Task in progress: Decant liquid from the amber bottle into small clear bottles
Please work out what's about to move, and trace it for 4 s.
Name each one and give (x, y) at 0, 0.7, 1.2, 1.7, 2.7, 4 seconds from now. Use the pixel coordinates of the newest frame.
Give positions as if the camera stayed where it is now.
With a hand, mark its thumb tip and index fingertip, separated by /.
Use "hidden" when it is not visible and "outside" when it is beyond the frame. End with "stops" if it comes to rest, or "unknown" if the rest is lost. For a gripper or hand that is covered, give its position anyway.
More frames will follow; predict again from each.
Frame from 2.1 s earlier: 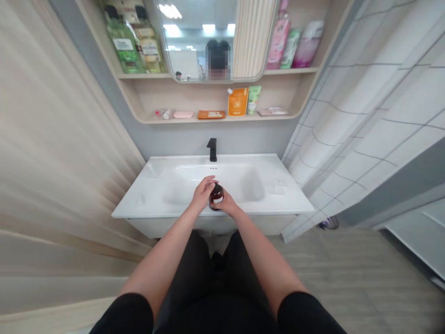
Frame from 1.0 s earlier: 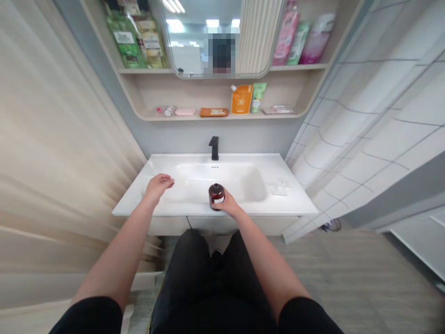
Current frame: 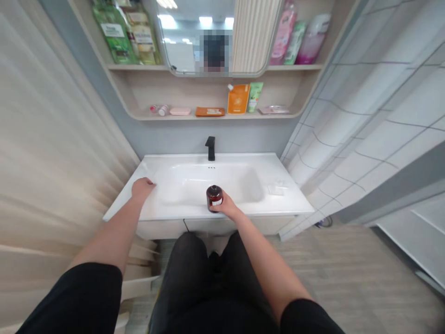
amber bottle with white label: (214, 198) (212, 197) (196, 189) (189, 185) (196, 184) (200, 188)
small clear square bottle: (277, 188) (277, 188) (277, 188) (279, 186) (214, 189) (217, 190)
left hand: (155, 185)/(150, 185) (218, 203)/(212, 190) (205, 193)/(195, 184) (197, 187)/(188, 180) (203, 190)/(196, 179) (203, 192)/(202, 181)
right hand: (210, 208)/(211, 193) (208, 209)/(212, 186) (258, 192)/(263, 188) (268, 186)/(283, 182) (216, 198)/(216, 185) (214, 200)/(215, 185)

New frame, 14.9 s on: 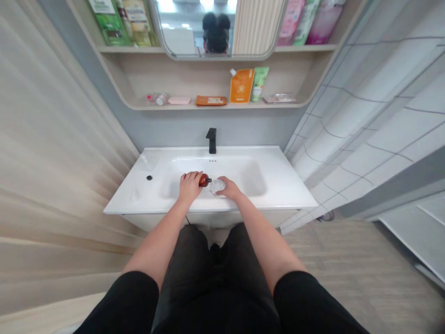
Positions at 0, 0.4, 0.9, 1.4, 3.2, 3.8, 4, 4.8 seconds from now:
amber bottle with white label: (200, 180) (199, 180) (200, 179) (200, 179) (138, 178) stops
small clear square bottle: (218, 186) (220, 181) (262, 182) hidden (282, 184) (282, 184) (282, 184) (270, 188)
white pump top with tube: (136, 195) (136, 195) (136, 195) (136, 195) hidden (135, 196) (129, 199) (202, 192)
left hand: (202, 183)/(203, 173) (205, 186)/(199, 176) (206, 186)/(198, 175) (207, 186)/(197, 174) (148, 179)/(127, 171) (142, 196)/(129, 197) (134, 199)/(126, 202) (207, 194)/(203, 193)
right hand: (216, 194)/(217, 181) (218, 189)/(223, 177) (254, 189)/(261, 177) unknown

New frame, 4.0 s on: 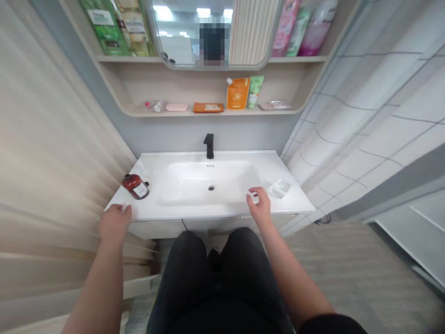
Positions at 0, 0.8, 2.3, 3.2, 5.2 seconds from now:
small clear square bottle: (279, 189) (268, 193) (227, 229) (225, 234) (275, 178)
white pump top with tube: (125, 207) (200, 198) (221, 212) (221, 219) hidden
left hand: (130, 207)/(122, 210) (205, 201)/(201, 200) (223, 229)/(232, 216) (220, 237)/(232, 217) (184, 203)/(184, 202)
right hand: (249, 196)/(250, 193) (260, 197)/(270, 188) (215, 240)/(223, 214) (213, 247)/(219, 218) (276, 173)/(295, 169)

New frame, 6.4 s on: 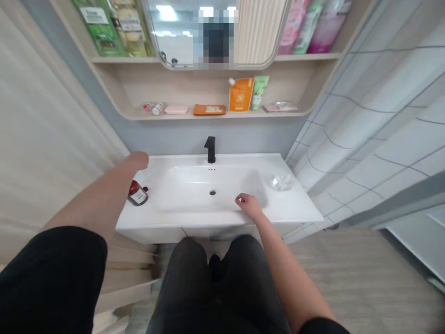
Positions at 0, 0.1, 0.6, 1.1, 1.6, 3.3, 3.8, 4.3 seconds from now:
small clear bottle: (148, 169) (152, 166) (216, 210) (218, 212) (215, 215) (216, 212) (219, 208) (219, 208)
white pump top with tube: (152, 159) (153, 158) (211, 202) (214, 204) (211, 209) (186, 198) (145, 207) (115, 213)
left hand: (159, 159)/(154, 158) (160, 160)/(157, 158) (212, 205)/(217, 194) (218, 207)/(218, 201) (218, 213)/(211, 194) (194, 195)/(189, 188) unknown
right hand: (237, 201)/(235, 201) (238, 201)/(235, 202) (213, 218)/(211, 196) (212, 221)/(214, 203) (212, 225)/(214, 205) (213, 221)/(216, 204) (215, 216)/(217, 201) (215, 216)/(217, 201)

